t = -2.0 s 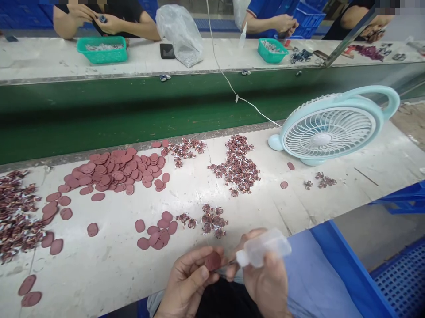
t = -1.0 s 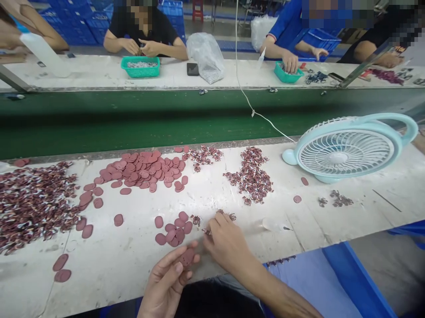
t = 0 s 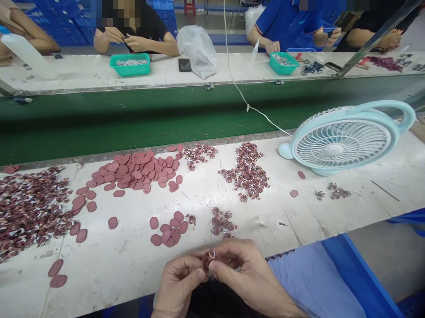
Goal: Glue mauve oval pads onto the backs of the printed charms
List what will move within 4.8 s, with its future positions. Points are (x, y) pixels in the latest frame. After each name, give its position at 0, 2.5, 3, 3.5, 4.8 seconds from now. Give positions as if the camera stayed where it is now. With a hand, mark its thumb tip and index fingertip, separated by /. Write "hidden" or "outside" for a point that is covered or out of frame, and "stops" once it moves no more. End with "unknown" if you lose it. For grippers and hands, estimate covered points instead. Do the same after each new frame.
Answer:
clear plastic glue bottle: (268, 221) (268, 221) (268, 221) (268, 221) (271, 249)
dark red printed charm: (211, 259) (306, 252) (308, 251) hidden hidden
right hand: (207, 274)/(205, 264) (304, 247)/(305, 246) (309, 243)/(309, 243) (294, 228)/(266, 230) (264, 261)/(257, 243)

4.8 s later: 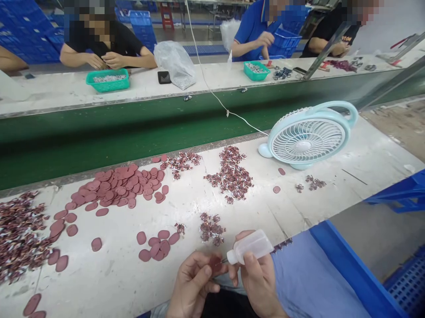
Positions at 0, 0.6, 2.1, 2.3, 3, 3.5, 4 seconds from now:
clear plastic glue bottle: (251, 246) (246, 258) (259, 218) stops
mauve oval pad: (215, 263) (213, 266) (197, 261) (183, 266) (182, 267) (193, 267) (196, 264)
dark red printed charm: (180, 229) (180, 229) (180, 229) (180, 229) (191, 262) (197, 262) (199, 260)
left hand: (210, 259)/(210, 263) (212, 268)/(209, 256) (196, 261)/(195, 253) (180, 264)/(181, 258) (177, 268)/(176, 263) (194, 269)/(191, 272) (196, 267)/(194, 274)
right hand: (245, 258)/(240, 242) (226, 269)/(231, 249) (268, 217)/(255, 216) (242, 227)/(230, 233) (188, 267)/(187, 262) (194, 269)/(188, 267) (193, 279)/(196, 267)

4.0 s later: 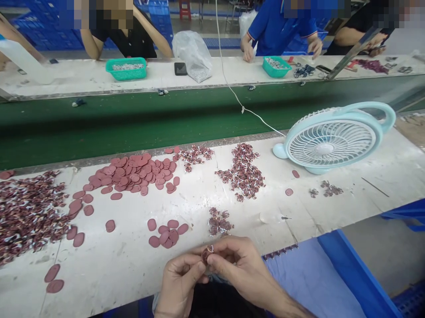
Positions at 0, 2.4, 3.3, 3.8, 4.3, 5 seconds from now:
clear plastic glue bottle: (271, 216) (271, 216) (259, 259) (262, 260) (265, 257) (272, 216)
mauve oval pad: (183, 229) (211, 254) (221, 256) (221, 258) (221, 257) (198, 248)
left hand: (207, 259)/(204, 265) (217, 258)/(211, 244) (221, 255)/(220, 245) (221, 256)/(220, 246) (222, 256)/(218, 245) (199, 250)/(196, 239)
right hand: (204, 270)/(207, 259) (290, 221)/(258, 221) (239, 265)/(244, 244) (248, 263)/(248, 245) (268, 250)/(256, 241) (226, 249)/(228, 239)

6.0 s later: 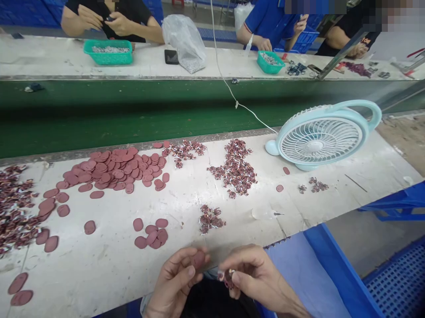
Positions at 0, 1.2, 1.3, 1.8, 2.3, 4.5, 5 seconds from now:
mauve oval pad: (198, 260) (208, 262) (209, 263) (210, 264) (211, 262) hidden hidden
dark red printed charm: (227, 277) (222, 259) (220, 262) (215, 260) (215, 258) (312, 231) (313, 231)
left hand: (199, 259)/(196, 251) (211, 265)/(205, 256) (212, 266)/(206, 256) (211, 268)/(207, 274) (213, 268)/(211, 276) unknown
right hand: (226, 277)/(219, 265) (224, 268)/(222, 248) (220, 269)/(218, 253) (209, 274)/(212, 253) (213, 265)/(209, 258) (306, 223)/(306, 222) (307, 221)/(306, 220)

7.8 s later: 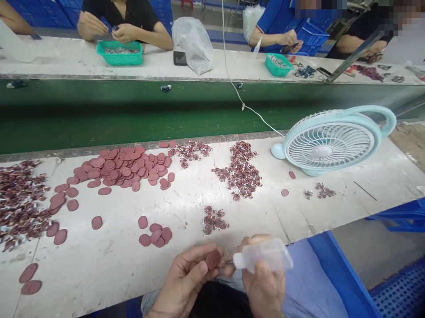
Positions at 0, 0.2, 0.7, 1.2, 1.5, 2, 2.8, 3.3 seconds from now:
clear plastic glue bottle: hidden (272, 222) (262, 226) (254, 229) (274, 212) (270, 212) stops
mauve oval pad: (213, 259) (207, 255) (189, 249) (181, 248) (182, 249) (180, 250) (201, 258) (210, 266)
dark red printed charm: hidden hidden hidden hidden hidden (222, 226) (230, 246) (215, 262)
left hand: (212, 258)/(214, 247) (206, 255)/(208, 243) (186, 248)/(189, 237) (178, 245)/(181, 236) (178, 248)/(181, 236) (176, 250)/(179, 238) (202, 259)/(200, 246) (211, 269)/(207, 258)

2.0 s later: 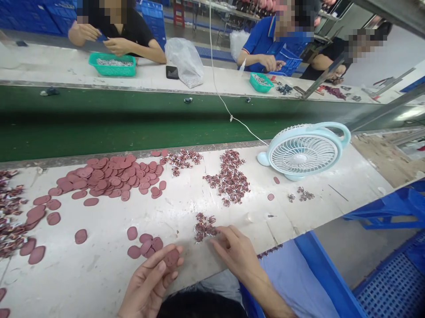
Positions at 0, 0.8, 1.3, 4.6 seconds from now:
mauve oval pad: (172, 258) (193, 264) (201, 271) hidden
dark red printed charm: (213, 231) (221, 250) (206, 267) hidden
left hand: (167, 258)/(170, 246) (193, 265)/(192, 253) (203, 274)/(198, 264) (193, 263)/(191, 250)
right hand: (220, 241)/(216, 234) (218, 256)/(214, 251) (205, 276)/(201, 269) (276, 214)/(254, 214)

